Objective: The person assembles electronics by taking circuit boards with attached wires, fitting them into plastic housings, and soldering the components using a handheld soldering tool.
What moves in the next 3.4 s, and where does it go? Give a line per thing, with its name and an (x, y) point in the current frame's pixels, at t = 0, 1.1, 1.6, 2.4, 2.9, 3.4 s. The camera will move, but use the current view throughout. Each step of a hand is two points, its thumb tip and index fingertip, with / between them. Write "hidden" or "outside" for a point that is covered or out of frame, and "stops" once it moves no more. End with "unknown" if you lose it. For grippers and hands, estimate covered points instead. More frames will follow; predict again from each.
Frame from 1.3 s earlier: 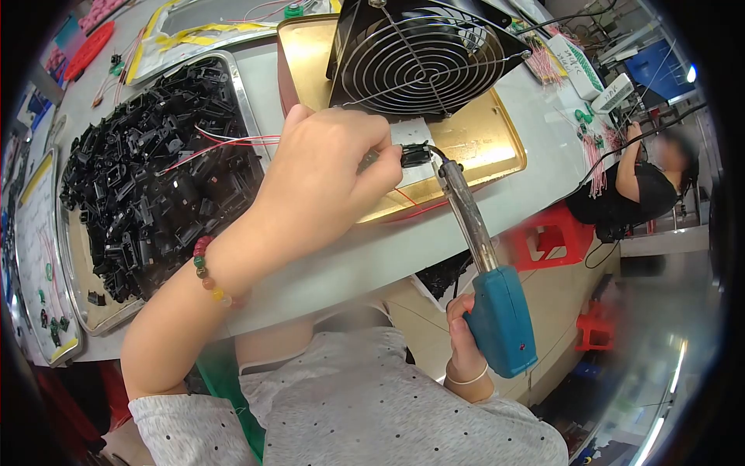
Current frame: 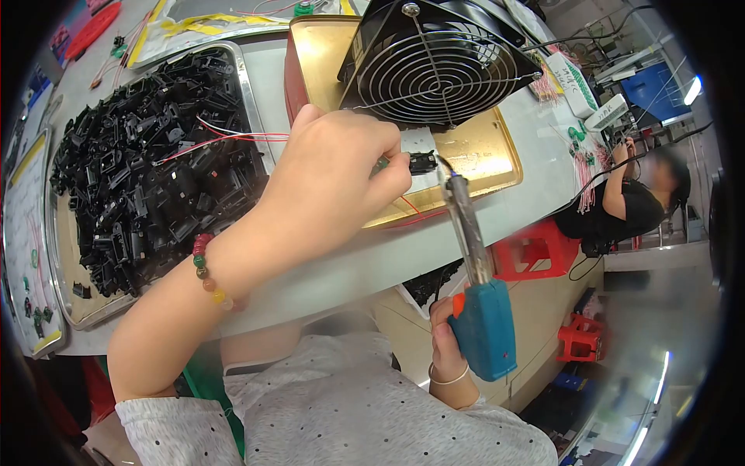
blue soldering gun: (478, 291) (483, 290) (483, 289) (485, 288) (494, 294) (493, 292)
right hand: (435, 306)/(440, 302) (437, 308)/(446, 302) (447, 313)/(446, 304) (446, 316)/(459, 293) (444, 316)/(467, 288) (441, 313)/(465, 286)

